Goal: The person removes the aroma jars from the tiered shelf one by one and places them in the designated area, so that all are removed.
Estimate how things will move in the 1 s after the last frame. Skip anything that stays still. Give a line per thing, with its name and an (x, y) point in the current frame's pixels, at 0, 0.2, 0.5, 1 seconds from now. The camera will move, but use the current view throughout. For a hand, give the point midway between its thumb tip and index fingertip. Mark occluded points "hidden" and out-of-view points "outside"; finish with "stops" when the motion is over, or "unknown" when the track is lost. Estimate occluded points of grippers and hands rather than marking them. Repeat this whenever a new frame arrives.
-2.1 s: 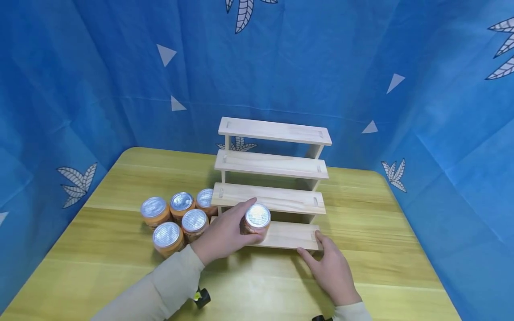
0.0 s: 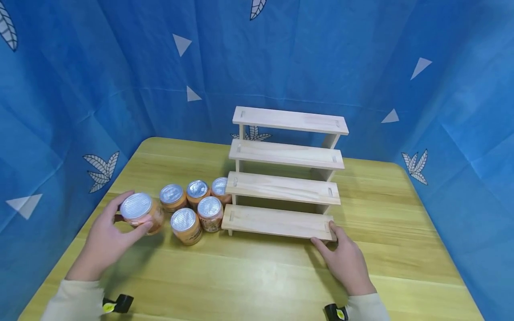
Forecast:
orange aroma jar with silver lid: (141, 212) (145, 219) (154, 218) (160, 221)
left hand: (147, 206) (151, 212) (159, 214) (165, 217)

